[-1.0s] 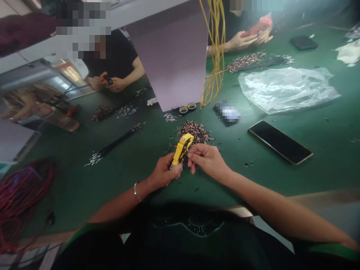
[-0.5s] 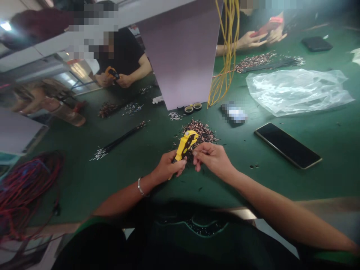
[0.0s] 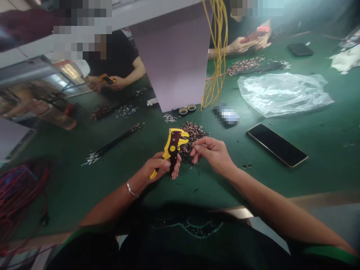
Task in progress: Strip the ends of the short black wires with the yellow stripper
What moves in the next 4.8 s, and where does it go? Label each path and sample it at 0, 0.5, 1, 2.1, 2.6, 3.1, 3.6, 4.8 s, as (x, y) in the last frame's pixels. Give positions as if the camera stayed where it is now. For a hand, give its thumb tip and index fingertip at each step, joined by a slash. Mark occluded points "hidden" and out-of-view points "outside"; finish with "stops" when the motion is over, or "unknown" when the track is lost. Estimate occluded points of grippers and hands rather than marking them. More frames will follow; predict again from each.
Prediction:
yellow and black wire stripper: (173, 149) (174, 151) (174, 152) (173, 153) (174, 154) (165, 146) stops
short black wire: (191, 145) (192, 144) (192, 146) (191, 145) (192, 146) (191, 146) (184, 159) (179, 164)
left hand: (168, 164)/(179, 160) (167, 168)/(181, 166) (168, 173)/(181, 169) (174, 173)/(179, 171) (175, 174)/(177, 172) (169, 168)/(176, 161) (177, 164)/(177, 155) (175, 166)/(177, 159)
right hand: (194, 146)/(195, 147) (194, 146)/(195, 147) (193, 148)/(194, 148) (193, 147)/(194, 148) (193, 148)/(195, 148) (193, 148)/(195, 149) (188, 162)/(184, 165) (179, 166)/(181, 168)

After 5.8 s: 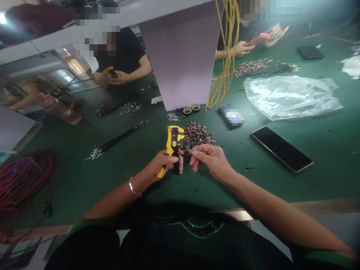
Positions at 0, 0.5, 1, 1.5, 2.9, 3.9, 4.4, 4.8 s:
yellow and black wire stripper: (173, 144) (174, 144) (171, 143) (179, 143) (186, 138) (195, 140) stops
short black wire: (190, 151) (190, 150) (182, 149) (184, 141) hidden (180, 141) (182, 141) (186, 141)
left hand: (178, 159)/(182, 153) (180, 161)/(182, 149) (182, 155)/(175, 136) (189, 152)/(184, 130) (191, 137)/(195, 135) (181, 141)/(182, 141) (183, 146)/(183, 145) (186, 143)/(188, 143)
right hand: (191, 152)/(192, 156) (192, 150)/(193, 154) (189, 146)/(189, 148) (187, 144)/(187, 143) (181, 165)/(183, 135) (197, 164)/(192, 146) (195, 167)/(192, 149) (196, 166)/(193, 149)

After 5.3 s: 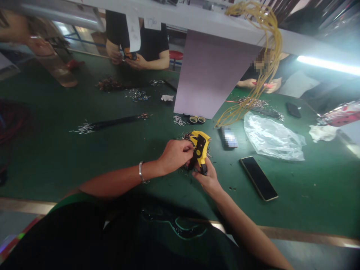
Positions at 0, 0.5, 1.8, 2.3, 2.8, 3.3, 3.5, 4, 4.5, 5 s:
yellow and black wire stripper: (200, 151) (200, 152) (197, 153) (198, 153) (202, 150) (206, 150) stops
short black wire: (194, 149) (194, 149) (192, 151) (193, 151) (189, 146) (186, 125) (181, 123) hidden hidden hidden
left hand: (193, 151)/(194, 155) (192, 152)/(194, 155) (191, 153)/(192, 157) (190, 154)/(193, 155) (191, 147)/(189, 146) (182, 127)/(186, 126) (179, 126)/(183, 122) (137, 122)/(138, 123) (135, 124)/(137, 125) (134, 125)/(139, 124)
right hand: (193, 172)/(195, 160) (192, 171)/(195, 163) (191, 165)/(196, 166) (191, 164)/(197, 167) (195, 163)/(196, 158) (198, 163)/(198, 155) stops

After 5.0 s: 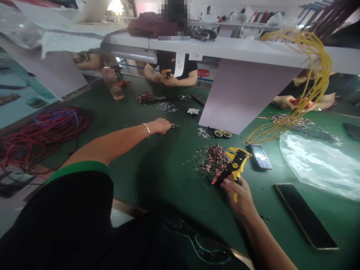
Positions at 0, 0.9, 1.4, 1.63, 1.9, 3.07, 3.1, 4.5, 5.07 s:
yellow and black wire stripper: (235, 166) (234, 166) (238, 165) (241, 163) (237, 161) (237, 167) (238, 167) (259, 176) (253, 168)
long thin black wire: hidden (164, 111) (190, 111) (208, 123) (222, 135) hidden hidden hidden (244, 190)
left hand: (162, 131)/(166, 131) (157, 109)/(160, 109) (195, 103)/(194, 104) (209, 116)/(210, 117) (221, 133)/(222, 132) (160, 131)/(161, 131) (159, 130)/(160, 131) (203, 142)/(203, 144) (209, 162)/(210, 160)
right hand: (225, 179)/(225, 169) (224, 180)/(224, 168) (228, 183)/(225, 170) (234, 186)/(230, 169) (232, 185)/(224, 167) (226, 183)/(224, 173) (226, 182)/(224, 173) (242, 196)/(238, 183) (239, 187)/(237, 180)

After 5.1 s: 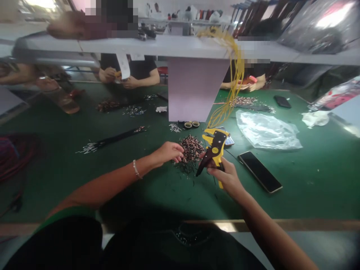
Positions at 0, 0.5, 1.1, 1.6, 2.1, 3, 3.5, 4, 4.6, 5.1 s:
yellow and black wire stripper: (215, 151) (222, 153) (223, 154) (222, 155) (219, 156) (218, 155) (212, 158) (201, 162) (186, 150) (171, 147)
long thin black wire: (213, 171) hidden hidden hidden hidden hidden hidden hidden hidden (196, 163)
left hand: (182, 155)/(183, 154) (178, 175)/(179, 178) (176, 162)/(177, 164) (179, 180)/(186, 173) (173, 168)/(180, 164) (177, 155)/(179, 149) (182, 147)/(186, 145) (194, 169)/(198, 162) (193, 165)/(193, 158) (170, 156)/(186, 152)
right hand: (208, 170)/(206, 165) (213, 169)/(210, 162) (215, 168)/(214, 166) (215, 169)/(213, 165) (213, 170)/(213, 169) (212, 170)/(213, 170) (209, 172)/(211, 173) (203, 179)/(203, 179) (184, 168)/(181, 160) (200, 164)/(193, 158)

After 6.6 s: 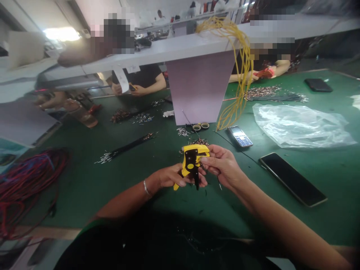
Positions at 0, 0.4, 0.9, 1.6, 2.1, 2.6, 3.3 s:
yellow and black wire stripper: (191, 165) (180, 153) (162, 142) (170, 149) (175, 152) stops
long thin black wire: (204, 151) (203, 148) (205, 167) (209, 162) (208, 165) (201, 163) (195, 166)
left hand: (183, 186)/(201, 174) (182, 180)/(194, 167) (172, 165)/(181, 154) (180, 171)/(187, 162) (184, 173)/(190, 162) stops
right hand: (198, 159)/(201, 155) (206, 153)/(201, 152) (209, 170)/(206, 173) (211, 164)/(207, 166) (213, 165)/(207, 170) (205, 163)/(205, 172) (200, 165)/(203, 174)

